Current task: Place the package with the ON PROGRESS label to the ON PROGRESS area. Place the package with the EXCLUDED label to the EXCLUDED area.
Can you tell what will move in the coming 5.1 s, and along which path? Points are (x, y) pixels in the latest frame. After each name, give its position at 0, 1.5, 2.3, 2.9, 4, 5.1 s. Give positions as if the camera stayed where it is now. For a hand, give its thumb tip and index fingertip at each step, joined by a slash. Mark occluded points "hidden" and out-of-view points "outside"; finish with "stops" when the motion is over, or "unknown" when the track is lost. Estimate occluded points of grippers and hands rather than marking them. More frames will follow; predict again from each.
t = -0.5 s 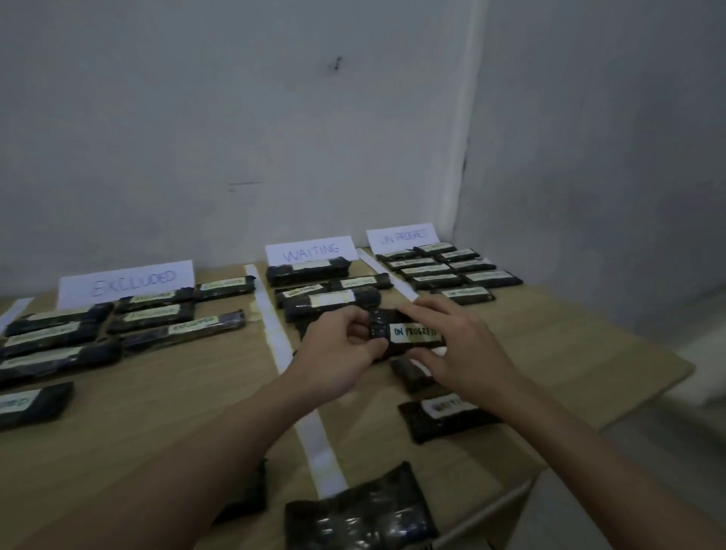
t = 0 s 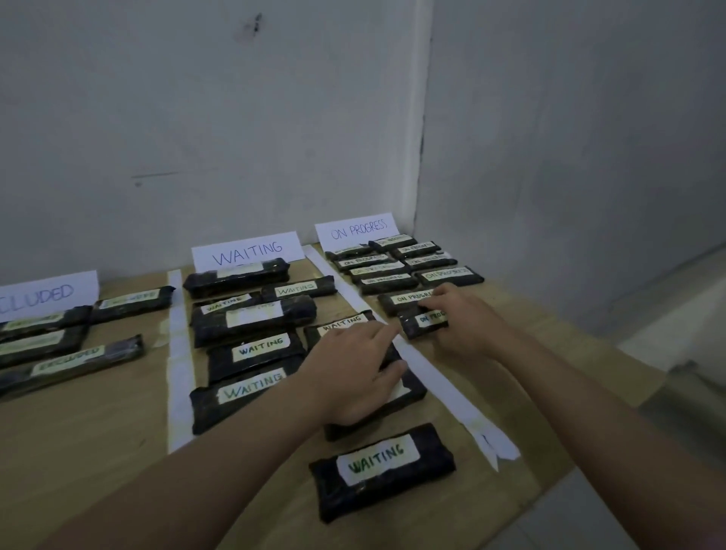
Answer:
wide black package labeled EXCLUDED: outside outside outside outside outside (90, 467)
left hand: (410, 352)/(407, 312) outside outside outside outside outside
right hand: (439, 334)/(418, 297) outside outside outside outside (18, 501)/(44, 460)

